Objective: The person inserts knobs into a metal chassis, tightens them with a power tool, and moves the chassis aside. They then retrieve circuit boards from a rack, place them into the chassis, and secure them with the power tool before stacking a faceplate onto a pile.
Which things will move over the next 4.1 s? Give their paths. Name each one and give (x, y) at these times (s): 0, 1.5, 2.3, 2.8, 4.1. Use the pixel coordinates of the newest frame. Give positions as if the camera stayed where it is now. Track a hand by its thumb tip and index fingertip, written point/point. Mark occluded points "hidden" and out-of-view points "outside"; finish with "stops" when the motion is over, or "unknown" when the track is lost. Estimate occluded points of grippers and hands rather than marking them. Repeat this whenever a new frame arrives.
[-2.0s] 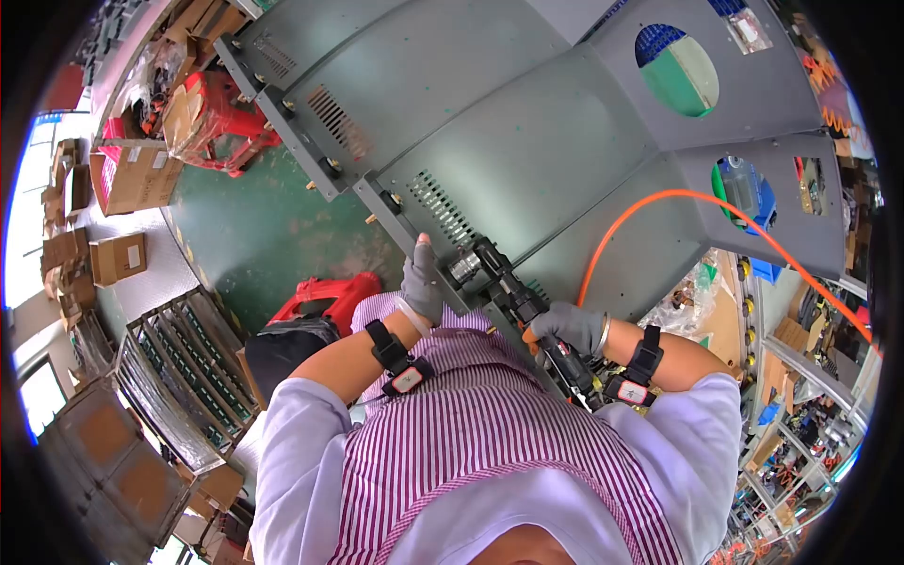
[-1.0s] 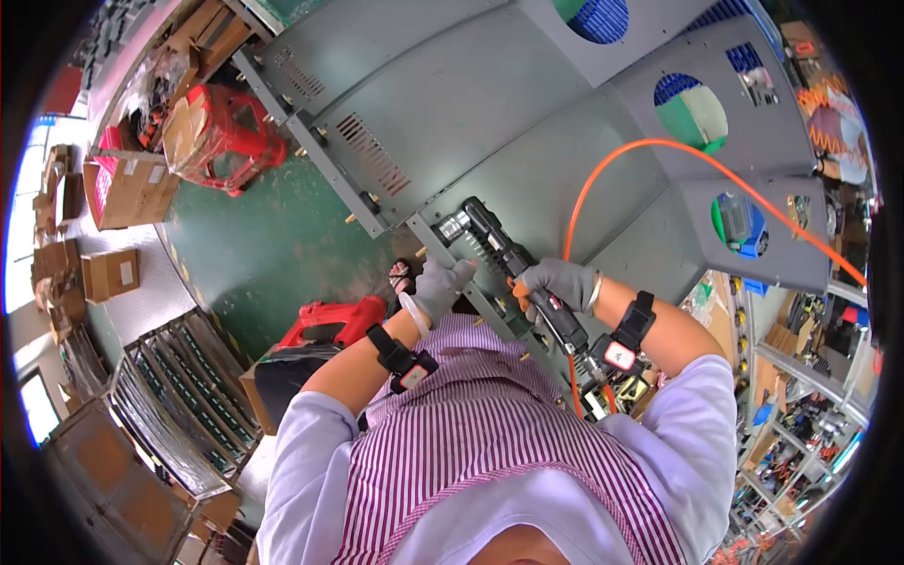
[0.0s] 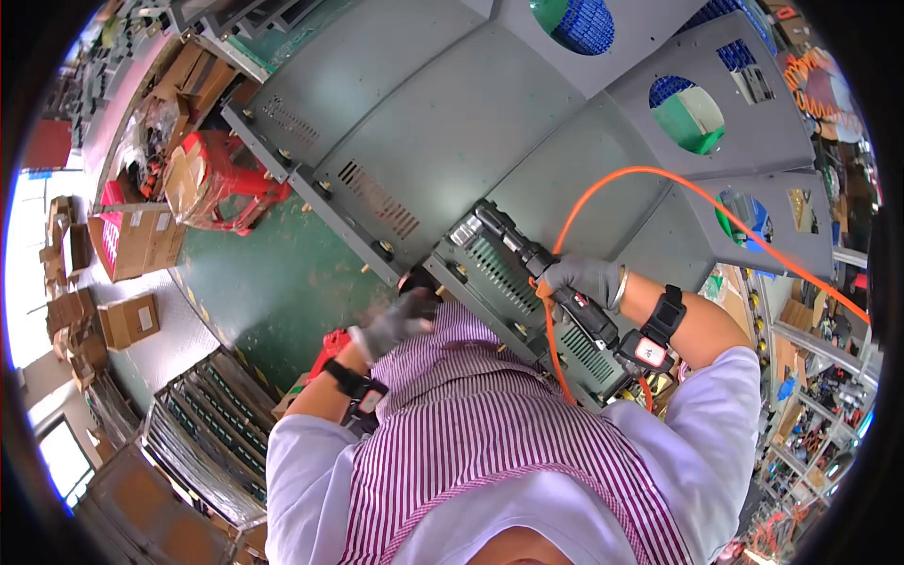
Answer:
black pneumatic angle wrench: (540, 264) (445, 187) (403, 184) (392, 140) (336, 127)
left hand: (425, 314)/(426, 287) (364, 197)/(360, 197) (376, 201)/(374, 203) (273, 187)/(297, 180) (275, 132)/(283, 137)
right hand: (536, 289)/(539, 295) (435, 207)/(442, 218) (396, 201)/(403, 213) (386, 160)/(395, 174) (331, 141)/(338, 153)

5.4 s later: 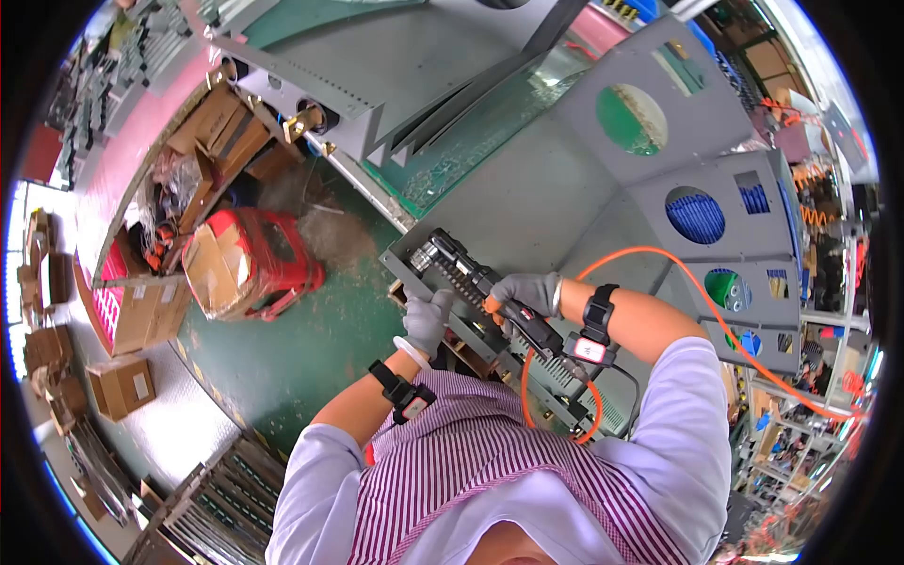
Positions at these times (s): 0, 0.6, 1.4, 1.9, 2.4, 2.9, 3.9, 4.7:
black pneumatic angle wrench: (493, 287) (688, 491) (800, 482) (849, 370) (838, 334) (833, 324) stops
left hand: (448, 291)/(427, 284) (636, 481)/(661, 439) (774, 492)/(776, 486) (831, 390)/(833, 378) (826, 360)/(824, 345) (816, 362)/(819, 350) outside outside
right hand: (490, 305)/(491, 314) (669, 476)/(672, 461) outside (677, 561)/(678, 557) (675, 556)/(674, 551) (662, 562)/(661, 558) outside outside/(459, 564)

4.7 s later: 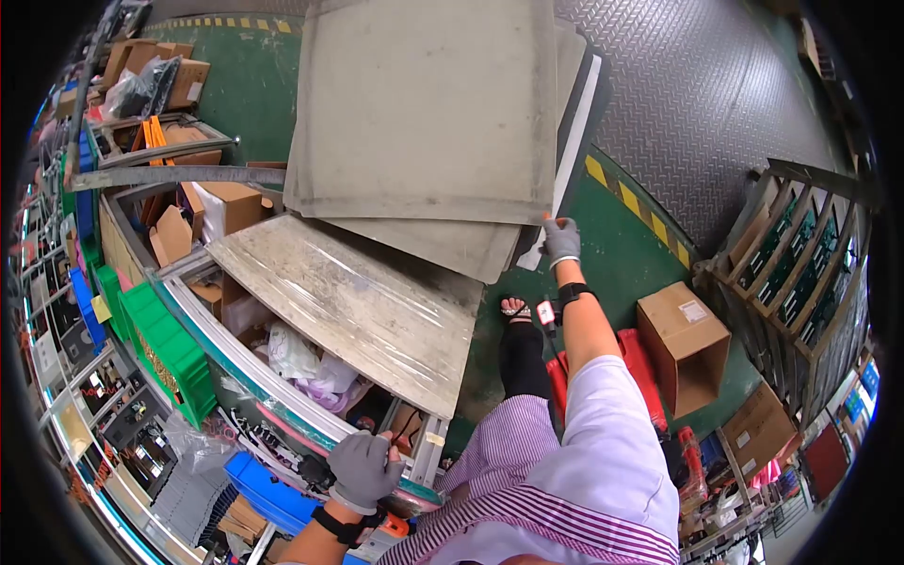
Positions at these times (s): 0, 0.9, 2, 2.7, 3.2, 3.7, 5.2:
large gray-green pallet board: (424, 106) (340, 510) (271, 561) outside outside outside (244, 511)
left hand: (392, 451)/(388, 442) (446, 473)/(464, 471) outside outside outside outside (282, 511)/(278, 510)
right hand: (543, 216)/(555, 218) (572, 462)/(551, 438) (523, 432)/(502, 415) unknown

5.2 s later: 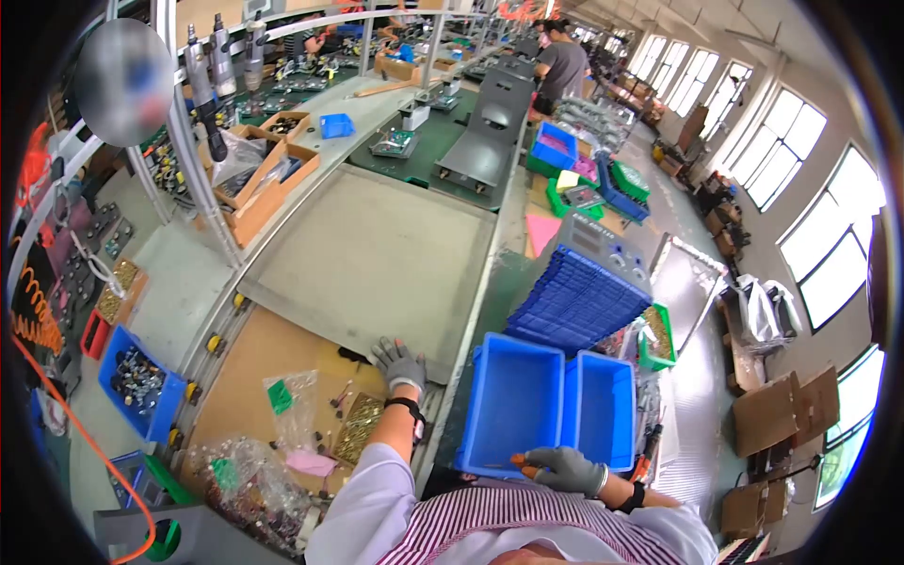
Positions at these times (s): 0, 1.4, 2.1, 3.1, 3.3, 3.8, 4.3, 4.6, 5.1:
large gray-green pallet board: (376, 263) (357, 321) hidden hidden hidden hidden hidden hidden hidden
left hand: (419, 356)/(394, 340) (515, 457)/(510, 445) (705, 555)/(706, 556) outside outside unknown
right hand: (532, 474)/(520, 460) (622, 533)/(615, 521) outside outside outside unknown

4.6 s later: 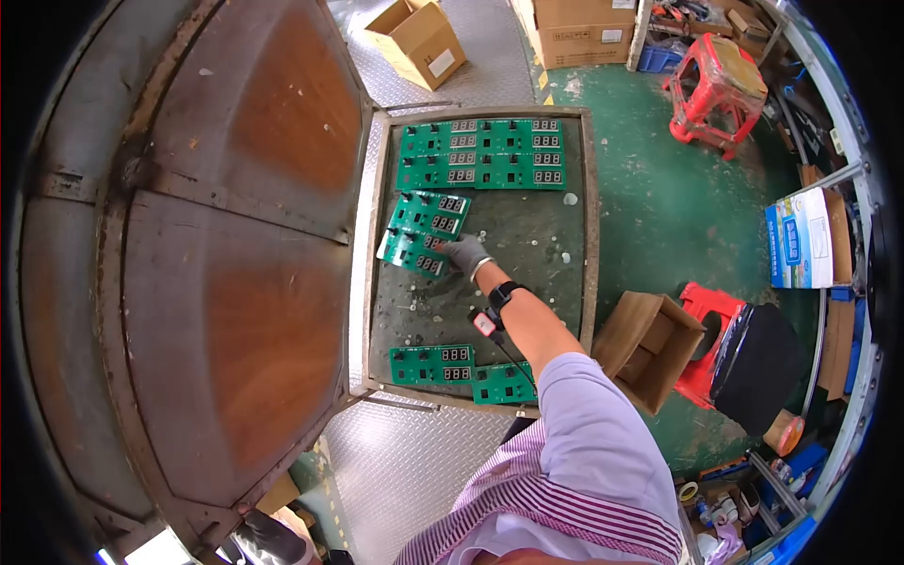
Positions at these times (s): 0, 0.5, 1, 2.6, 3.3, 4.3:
green display circuit board: (422, 232) (507, 212) (512, 206) hidden hidden hidden
left hand: (221, 510)/(215, 497) (222, 482)/(214, 478) (227, 487)/(220, 485) unknown
right hand: (435, 245)/(440, 242) (534, 199)/(543, 187) (542, 190)/(539, 180) unknown

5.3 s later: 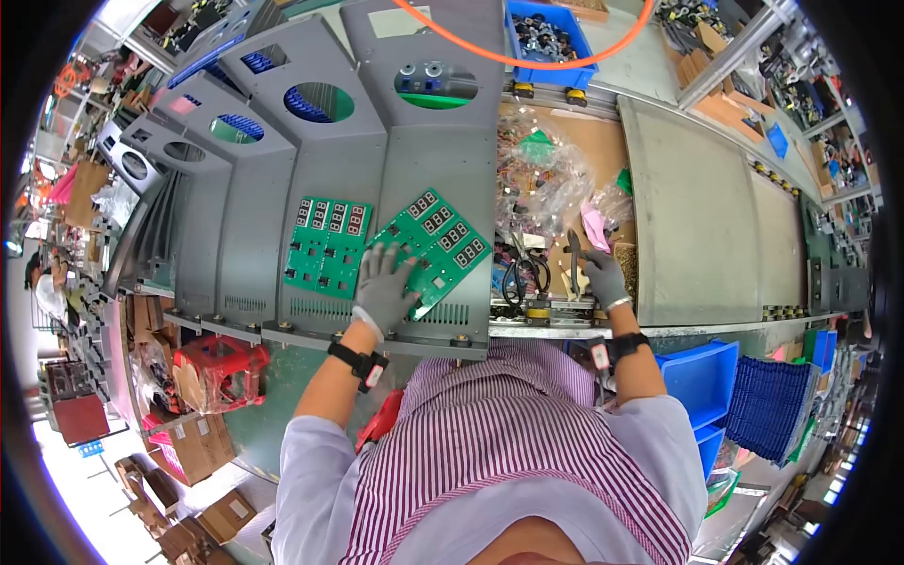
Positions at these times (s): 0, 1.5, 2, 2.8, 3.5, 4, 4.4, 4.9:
small dark-handled brush: (573, 257) (480, 223) (455, 214) (441, 274) (425, 264) (407, 207) (408, 207) (379, 284)
left hand: (413, 294)/(408, 253) (458, 299)/(449, 257) unknown
right hand: (579, 265)/(579, 262) (509, 226)/(492, 215) (484, 212)/(460, 195) (471, 265)/(442, 259) (452, 253)/(427, 248) (441, 211)/(424, 196) (440, 212)/(424, 194) (416, 258)/(395, 251)

